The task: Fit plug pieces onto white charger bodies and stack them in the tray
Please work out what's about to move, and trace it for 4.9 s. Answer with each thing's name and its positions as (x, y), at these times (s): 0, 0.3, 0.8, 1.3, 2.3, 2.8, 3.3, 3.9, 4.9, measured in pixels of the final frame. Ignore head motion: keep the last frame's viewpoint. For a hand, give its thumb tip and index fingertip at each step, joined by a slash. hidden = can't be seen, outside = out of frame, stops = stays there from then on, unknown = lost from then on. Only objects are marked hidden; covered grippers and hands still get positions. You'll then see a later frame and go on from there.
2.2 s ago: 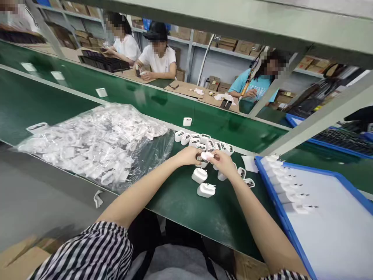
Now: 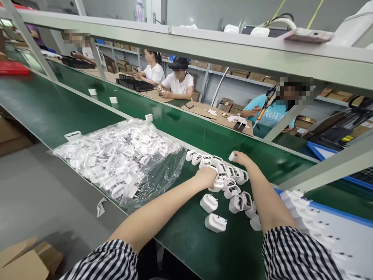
white charger with plug: (209, 203) (209, 203) (209, 203) (209, 203) (209, 203) (209, 203) (209, 203) (209, 203) (212, 193)
white charger with plug: (215, 223) (215, 223) (215, 223) (215, 223) hidden hidden hidden hidden (214, 201)
white charger body: (233, 156) (241, 155) (256, 218) (236, 237) (240, 239) (236, 236) (236, 236) (234, 235) (215, 212)
white plug piece: hidden hidden hidden (177, 180) (243, 229) (244, 230) (246, 231) (244, 230) hidden
left hand: (212, 188)/(212, 180) (217, 191)/(216, 183) (188, 181)/(189, 177) (180, 181)/(184, 176) (236, 228)/(231, 225) (234, 233)/(233, 226) (238, 240)/(234, 233) (233, 239)/(238, 230) (217, 223)/(207, 183)
right hand: (235, 160)/(232, 152) (240, 158)/(241, 154) (258, 223)/(255, 208) (239, 233)/(241, 206) (241, 232)/(236, 217) (245, 235)/(236, 225) (242, 233)/(239, 229) (242, 232)/(237, 229) (215, 176)/(210, 173)

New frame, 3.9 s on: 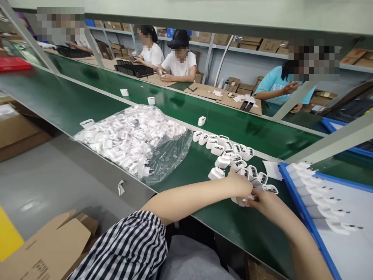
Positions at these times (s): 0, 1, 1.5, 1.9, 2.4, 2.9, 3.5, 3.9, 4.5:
white charger body: (223, 162) (220, 162) (224, 165) outside (346, 238) (344, 238) hidden hidden hidden
white charger with plug: (216, 174) (220, 169) (224, 173) outside (355, 255) (353, 254) hidden hidden hidden
white charger with plug: hidden (222, 175) (224, 181) outside (362, 274) (362, 272) hidden hidden hidden
white charger body: (241, 201) (223, 184) (224, 191) outside outside outside hidden hidden hidden
white charger body: (202, 121) (202, 121) (202, 121) (202, 121) (202, 121) (202, 121) (260, 143) (244, 136) (209, 173)
left hand: (240, 204)/(244, 197) (225, 193)/(215, 161) (227, 196)/(226, 163) outside outside/(322, 231) outside/(266, 234) (202, 202)/(201, 186) (204, 202)/(203, 187) (169, 140)/(169, 141)
right hand: (248, 199)/(244, 198) (223, 153)/(218, 152) (236, 156)/(225, 156) outside (358, 236)/(345, 225) outside/(361, 228) (255, 145)/(257, 138) (235, 139)/(241, 139) (203, 161)/(203, 151)

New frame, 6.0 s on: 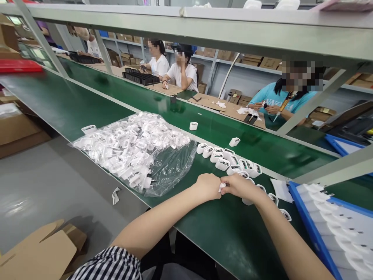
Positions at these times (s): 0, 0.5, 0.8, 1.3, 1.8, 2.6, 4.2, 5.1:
white charger body: (221, 189) (214, 192) (194, 182) (188, 178) stops
white charger body: (234, 142) (234, 142) (234, 142) (234, 142) (234, 142) (318, 151) (215, 216) (231, 211)
white charger body: (194, 126) (194, 126) (194, 126) (194, 126) (224, 129) hidden (210, 196) (210, 196)
white plug piece: (223, 185) (221, 188) (197, 177) (189, 175) hidden hidden hidden hidden
white plug piece: hidden hidden hidden (207, 162) (232, 192) (232, 191) (219, 213) (231, 212)
left hand: (220, 192)/(216, 187) (218, 200)/(213, 194) (181, 163)/(180, 158) (204, 162)/(201, 157) (224, 139)/(223, 129) (280, 163)/(280, 155) (216, 221)/(213, 207) (156, 168)/(160, 160)
right hand: (222, 190)/(220, 191) (223, 192)/(218, 192) (201, 184)/(196, 176) (217, 165)/(211, 160) (231, 195)/(224, 189) (222, 194)/(217, 189) (221, 216)/(212, 211) unknown

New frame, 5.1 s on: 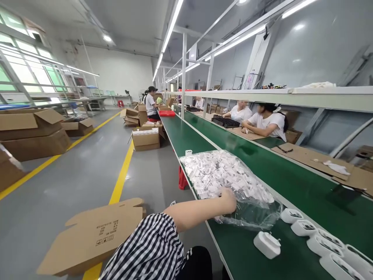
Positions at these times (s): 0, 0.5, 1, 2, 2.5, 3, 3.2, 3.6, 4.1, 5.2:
white plug piece: hidden (248, 199) outside outside outside outside outside hidden hidden hidden
white plug piece: hidden hidden hidden hidden hidden hidden (238, 205) hidden hidden outside
left hand: (228, 205)/(231, 199) (244, 203)/(245, 208) outside outside outside (225, 202)/(226, 205) (239, 206)/(238, 207) unknown

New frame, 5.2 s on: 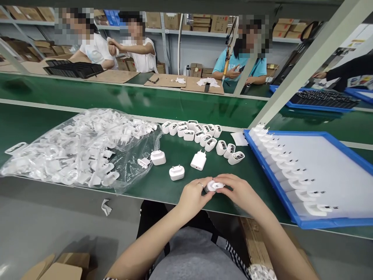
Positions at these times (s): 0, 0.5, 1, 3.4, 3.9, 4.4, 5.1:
white charger body: (158, 158) (158, 158) (158, 158) (361, 121) hidden hidden hidden
white charger body: (199, 160) (199, 160) (193, 157) (363, 132) hidden hidden hidden
white charger body: (177, 173) (177, 173) (177, 173) (356, 143) hidden hidden hidden
white charger body: (213, 187) (218, 190) (219, 188) (343, 154) (302, 148) (277, 145) (271, 147)
left hand: (212, 190)/(213, 179) (218, 197)/(211, 192) (206, 166)/(203, 153) (340, 165)/(336, 120) unknown
right hand: (217, 186)/(211, 183) (223, 188)/(216, 192) (223, 189)/(219, 183) outside/(353, 108) unknown

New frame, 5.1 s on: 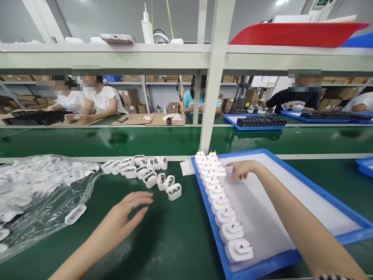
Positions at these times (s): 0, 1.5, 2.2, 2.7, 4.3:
white charger body: (131, 173) (131, 173) (130, 173) (136, 181) (135, 212)
white plug piece: (75, 215) (75, 215) (133, 206) (141, 198) (131, 206)
left hand: (146, 207)/(152, 202) outside (126, 187)/(131, 176) (132, 186)/(133, 178) unknown
right hand: (229, 174)/(223, 166) (183, 180)/(184, 177) (131, 207)/(140, 201) (137, 201)/(142, 195) (133, 209)/(138, 200)

